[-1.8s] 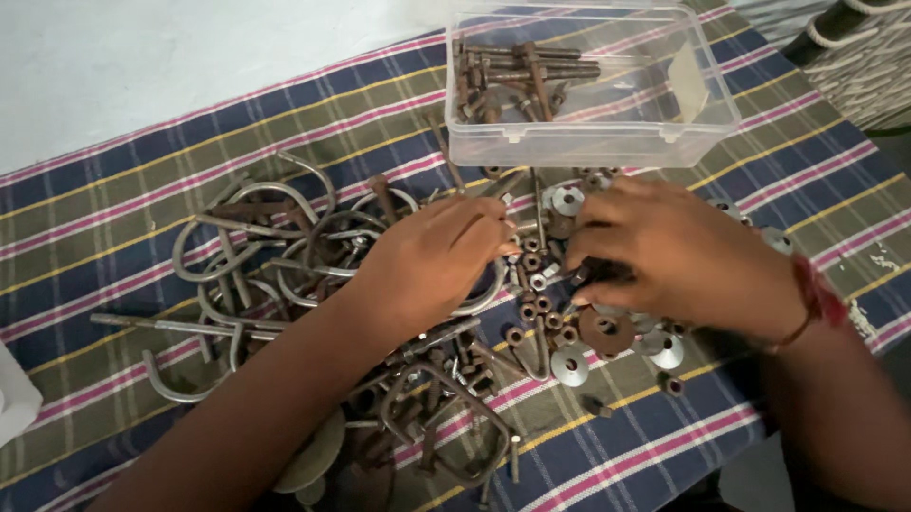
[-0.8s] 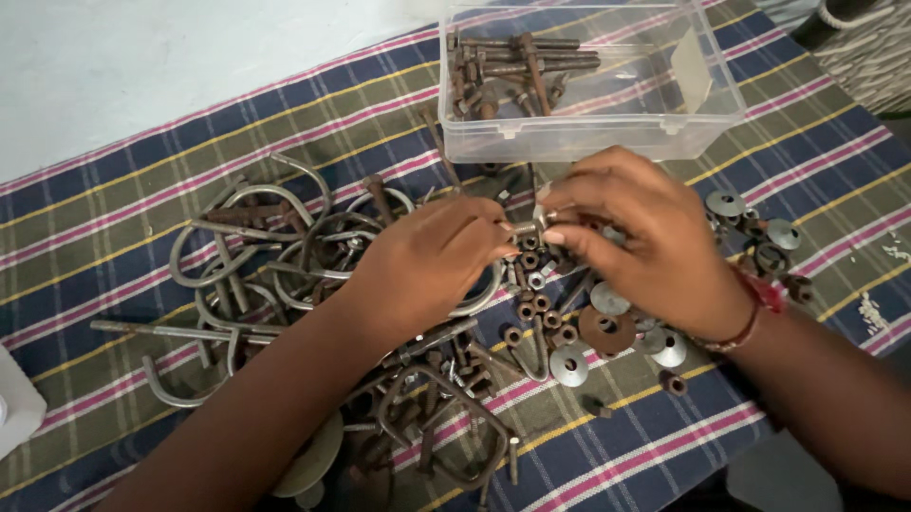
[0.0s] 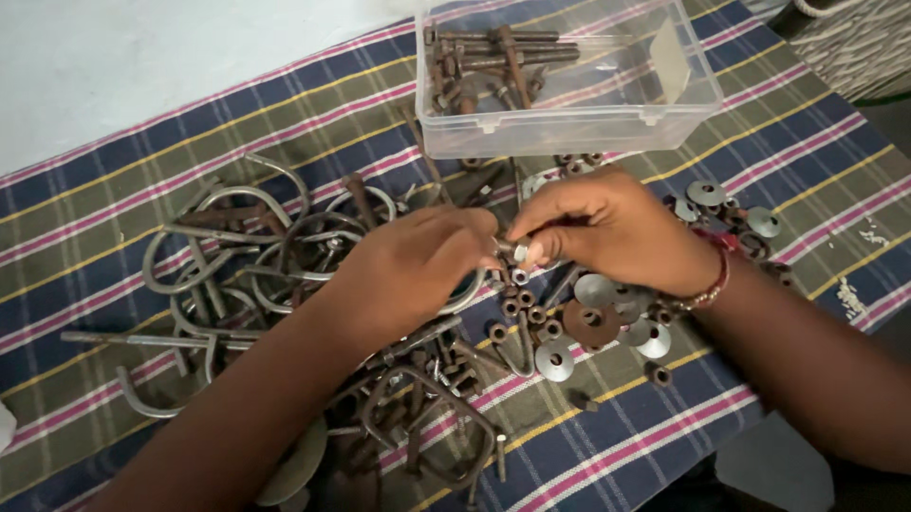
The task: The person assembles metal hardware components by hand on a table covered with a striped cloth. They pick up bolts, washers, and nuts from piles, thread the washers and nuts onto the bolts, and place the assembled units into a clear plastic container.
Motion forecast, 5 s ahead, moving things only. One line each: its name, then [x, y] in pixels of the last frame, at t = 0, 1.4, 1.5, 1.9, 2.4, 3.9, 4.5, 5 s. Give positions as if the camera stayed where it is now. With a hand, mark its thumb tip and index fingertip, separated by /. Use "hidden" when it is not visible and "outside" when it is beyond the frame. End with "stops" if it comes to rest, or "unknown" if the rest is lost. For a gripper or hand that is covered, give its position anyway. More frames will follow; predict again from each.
short steel bolt: [503, 246] [491, 236] [492, 234] [491, 241] [493, 242] [462, 201] stops
left hand: [476, 268]/[485, 244] [464, 250]/[472, 236] [460, 250]/[473, 233] [457, 257]/[475, 241] [466, 261]/[481, 244] [427, 221]/[447, 199] [429, 223]/[448, 198] [432, 214]/[447, 193]
right hand: [530, 246]/[515, 230] [621, 198]/[612, 189] [644, 182]/[632, 172] [728, 173]/[727, 141] [651, 227]/[671, 186] [506, 269]/[492, 239] [580, 254]/[549, 232] [549, 292]/[553, 259]

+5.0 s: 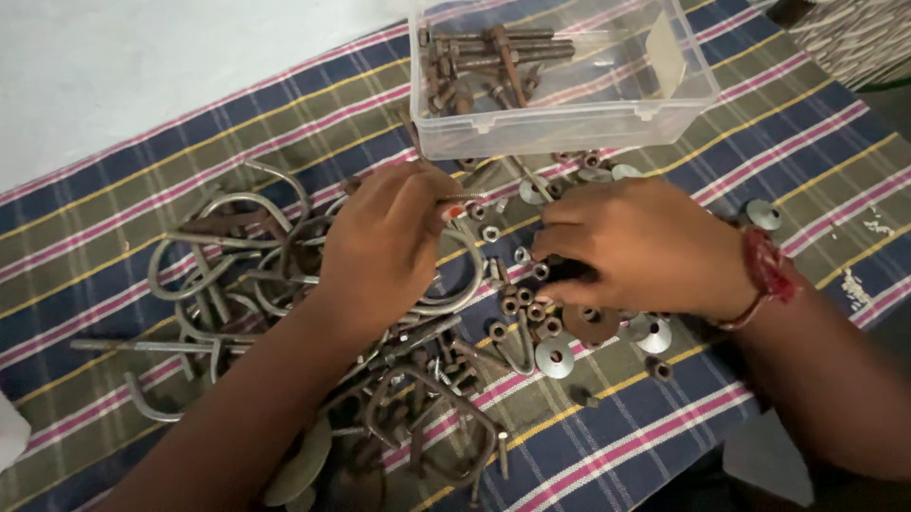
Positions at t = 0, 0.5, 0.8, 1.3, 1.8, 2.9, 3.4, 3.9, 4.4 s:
short steel bolt: [461, 201] [467, 204] [495, 230] [495, 226] [493, 231] [498, 215] [502, 225] stops
silver hex nut: [521, 255] [521, 242] [521, 234] [515, 226] [510, 226] [538, 200] [526, 221] stops
left hand: [432, 212]/[446, 191] [439, 218]/[453, 198] [471, 241]/[471, 226] [474, 247]/[468, 225] [489, 255]/[468, 238] [489, 244]/[470, 225] [490, 253]/[474, 233] [499, 262]/[478, 245] [486, 241]/[483, 225]
right hand: [552, 289]/[557, 255] [548, 279]/[559, 252] [533, 256]/[523, 223] [520, 251]/[519, 211] [529, 231]/[529, 207] [533, 226]/[522, 191] [530, 238]/[528, 215] [535, 231]/[527, 209] [532, 230]/[528, 215]

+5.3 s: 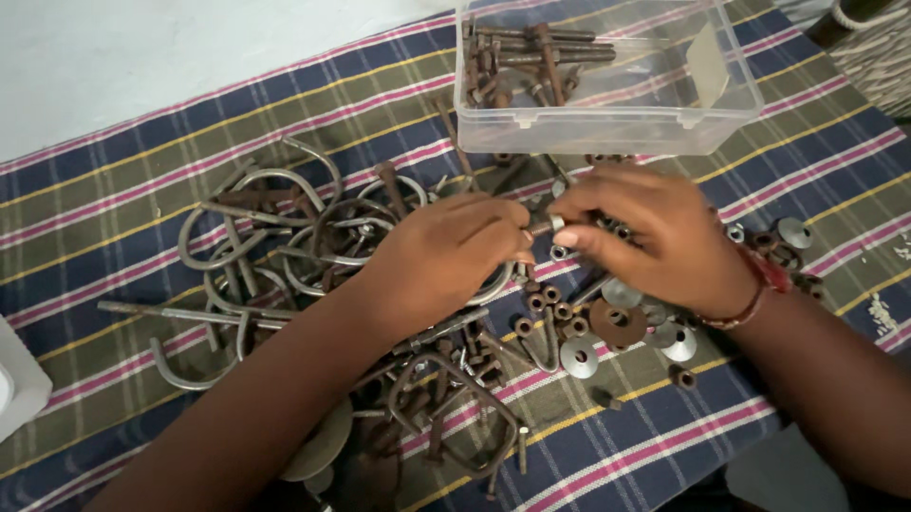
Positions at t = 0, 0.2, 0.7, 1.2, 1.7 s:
short steel bolt: [537, 228] [535, 230] [539, 233] [538, 238] [635, 85]
silver hex nut: [557, 223] [553, 227] [555, 230] [560, 234] [665, 85]
left hand: [518, 264]/[518, 248] [517, 260]/[516, 248] [516, 273]/[523, 260] [528, 261]/[521, 239] [513, 219]/[522, 176]
right hand: [561, 241]/[566, 218] [571, 245]/[572, 222] [549, 247]/[561, 228] [553, 243]/[561, 218] [627, 111]/[647, 74]

